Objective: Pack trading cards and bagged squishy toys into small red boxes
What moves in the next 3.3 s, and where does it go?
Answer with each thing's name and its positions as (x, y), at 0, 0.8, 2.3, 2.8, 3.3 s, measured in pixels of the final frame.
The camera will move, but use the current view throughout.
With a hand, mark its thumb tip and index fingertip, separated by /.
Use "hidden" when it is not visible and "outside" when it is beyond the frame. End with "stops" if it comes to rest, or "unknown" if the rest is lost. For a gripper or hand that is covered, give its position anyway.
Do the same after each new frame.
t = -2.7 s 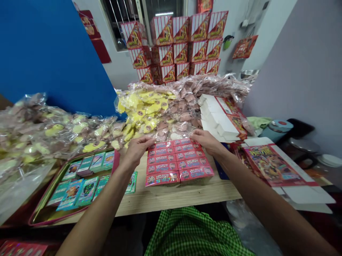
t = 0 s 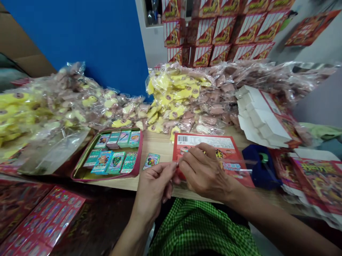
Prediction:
left hand: (178, 164)/(175, 180) (177, 162)/(177, 168) (183, 158)/(172, 144) (181, 154)/(179, 150) (183, 153)/(181, 150)
right hand: (182, 167)/(180, 171) (181, 162)/(178, 167) outside/(327, 183) (239, 165)/(244, 172) (236, 158)/(247, 169)

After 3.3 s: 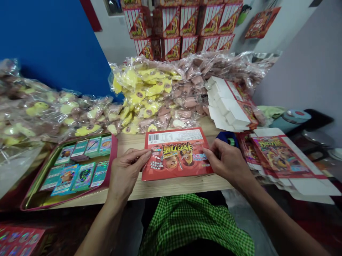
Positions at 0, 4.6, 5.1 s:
small red printed box: hidden (281, 150) (225, 165)
right hand: (204, 149)/(214, 157) (260, 155)/(273, 145) (246, 195)/(256, 171)

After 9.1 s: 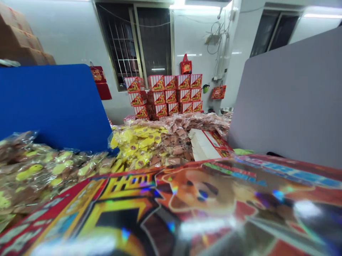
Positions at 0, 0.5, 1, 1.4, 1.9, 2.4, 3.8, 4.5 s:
small red printed box: hidden hidden (173, 180) (158, 213) outside outside hidden (169, 227)

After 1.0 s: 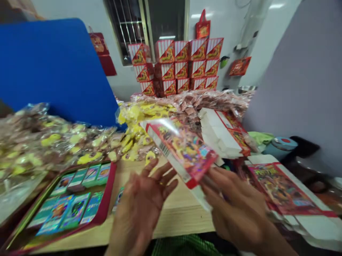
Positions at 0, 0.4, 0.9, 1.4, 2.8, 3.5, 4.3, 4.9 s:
small red printed box: (181, 153) (164, 180) (177, 219) (184, 249) hidden (172, 194) (172, 195) (176, 198)
left hand: (137, 165)/(163, 158) (166, 178)/(160, 166) (159, 183)/(167, 181) (168, 212)/(171, 214) unknown
right hand: (212, 200)/(190, 184) (196, 187)/(186, 165) (187, 186)/(178, 187) (189, 209)/(190, 212) (245, 191)/(238, 187) (218, 186)/(221, 173) (227, 197)/(230, 204) (174, 201)/(177, 174)

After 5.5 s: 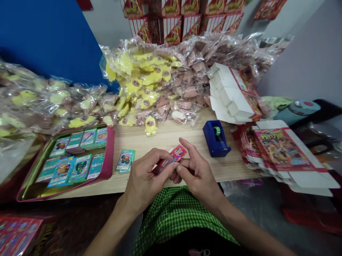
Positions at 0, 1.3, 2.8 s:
small red printed box: (171, 161) (177, 164) (160, 164)
left hand: (174, 164)/(174, 163) (179, 178)/(176, 151) (165, 139)/(165, 138)

